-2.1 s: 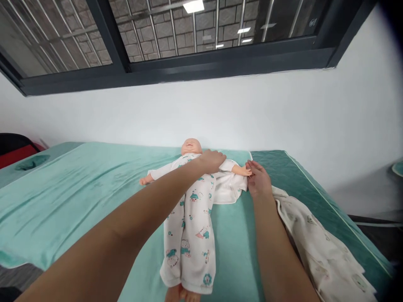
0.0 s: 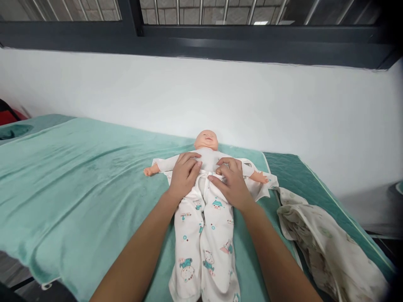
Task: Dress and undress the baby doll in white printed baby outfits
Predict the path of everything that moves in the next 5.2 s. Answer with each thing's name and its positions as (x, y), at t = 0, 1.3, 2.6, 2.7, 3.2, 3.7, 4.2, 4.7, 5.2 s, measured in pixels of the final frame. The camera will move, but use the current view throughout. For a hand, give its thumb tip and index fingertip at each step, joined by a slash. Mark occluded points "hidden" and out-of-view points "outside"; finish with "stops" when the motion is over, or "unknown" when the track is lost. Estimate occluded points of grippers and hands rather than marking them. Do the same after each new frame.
white baby pants with teal print: (205, 235) (206, 246) (209, 250) (208, 249) (213, 251) (210, 248) (210, 250) (209, 236) (204, 227)
left hand: (200, 163)/(200, 170) (183, 174)/(184, 179) (184, 175)/(181, 187) (184, 175)/(181, 187) (184, 176)/(180, 187) (184, 175)/(181, 187) (184, 176)/(183, 186) (191, 180)/(190, 177) (194, 168)/(193, 168)
right hand: (211, 177)/(218, 178) (229, 176)/(235, 187) (229, 177)/(222, 171) (228, 176)/(220, 172) (230, 175)/(225, 169) (226, 174)/(221, 159) (226, 175)/(223, 161) (224, 157)/(218, 152) (227, 159)/(223, 158)

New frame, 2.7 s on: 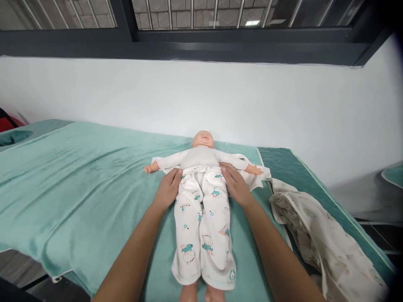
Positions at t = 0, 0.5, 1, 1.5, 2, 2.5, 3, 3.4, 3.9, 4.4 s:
baby doll: (201, 169) (201, 169) (201, 169) (201, 169) (201, 164) (202, 160) (199, 166) stops
white baby pants with teal print: (203, 225) (203, 224) (202, 224) (203, 225) (204, 220) (203, 212) (201, 216) (201, 219) (202, 220) (203, 216)
left hand: (182, 170)/(180, 181) (182, 170)/(179, 181) (182, 170)/(179, 181) (182, 170)/(181, 180) (189, 174)/(187, 172) (191, 164)/(190, 164) (189, 171)/(186, 171) (187, 173)/(184, 177) (185, 175)/(184, 177) (186, 170)/(188, 169)
right hand: (222, 168)/(215, 166) (224, 168)/(220, 163) (220, 167)/(216, 154) (220, 168)/(218, 156) (218, 152)/(213, 148) (221, 154)/(218, 153) (208, 171)/(213, 173) (229, 170)/(230, 184) (222, 177)/(231, 189) (215, 183)/(224, 186)

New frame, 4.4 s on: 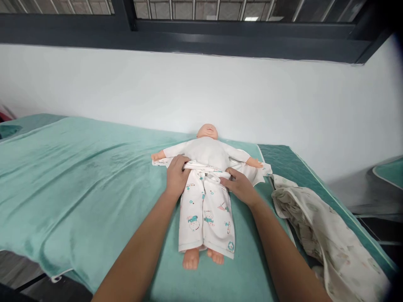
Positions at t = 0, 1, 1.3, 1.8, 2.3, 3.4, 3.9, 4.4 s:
white baby pants with teal print: (207, 211) (206, 212) (206, 213) (206, 215) (207, 214) (206, 204) (206, 191) (205, 196)
left hand: (189, 166)/(191, 165) (191, 179)/(188, 179) (192, 178)/(189, 178) (187, 178)/(188, 178) (189, 175)/(191, 174) (197, 193)/(193, 187) (199, 178)/(195, 171) (195, 201)/(191, 193)
right hand: (219, 179)/(227, 182) (226, 181)/(225, 164) (223, 180)/(222, 162) (224, 191)/(226, 192) (221, 193)/(231, 206) (219, 189)/(220, 185) (216, 189)/(222, 177) (219, 189)/(221, 182)

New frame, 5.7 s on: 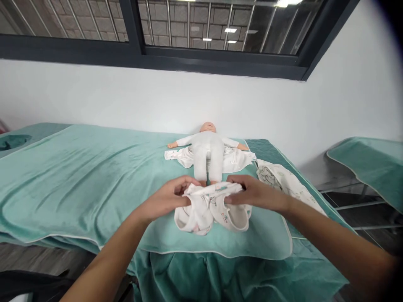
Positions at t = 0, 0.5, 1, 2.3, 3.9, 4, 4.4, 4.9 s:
baby doll: (207, 149) (207, 149) (207, 149) (207, 149) (140, 150) stops
white baby pants with teal print: (211, 206) (223, 189) (210, 183) (173, 197) (176, 196) (176, 196) (176, 196) (197, 199)
white baby shirt: (234, 159) (234, 159) (234, 159) (234, 159) (234, 159) (234, 159) (215, 160) (222, 160)
left hand: (194, 202)/(201, 187) (189, 210)/(204, 188) (196, 168)/(190, 173) (169, 152)/(168, 145) (130, 147)/(140, 158) (130, 148)/(139, 158) (153, 165)/(152, 165) (206, 176)/(212, 176)
right hand: (227, 200)/(233, 195) (251, 143)/(253, 151) (228, 176)/(237, 173) (181, 161)/(175, 144) (150, 130)/(159, 129) (152, 131)/(161, 129) (206, 148)/(211, 149) (218, 150)/(212, 152)

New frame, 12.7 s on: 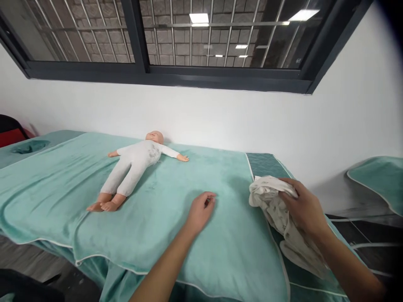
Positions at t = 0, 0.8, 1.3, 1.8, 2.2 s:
cream printed baby garment: (283, 216) (216, 207) (219, 215) (253, 227) (233, 216)
small cream baby garment: hidden hidden hidden (211, 205) (299, 191)
left hand: (215, 199)/(217, 195) (194, 188)/(201, 186) (188, 185)/(195, 180) (204, 190)/(200, 183) (204, 190)/(199, 185)
right hand: (280, 191)/(277, 180) (213, 201)/(215, 193) unknown

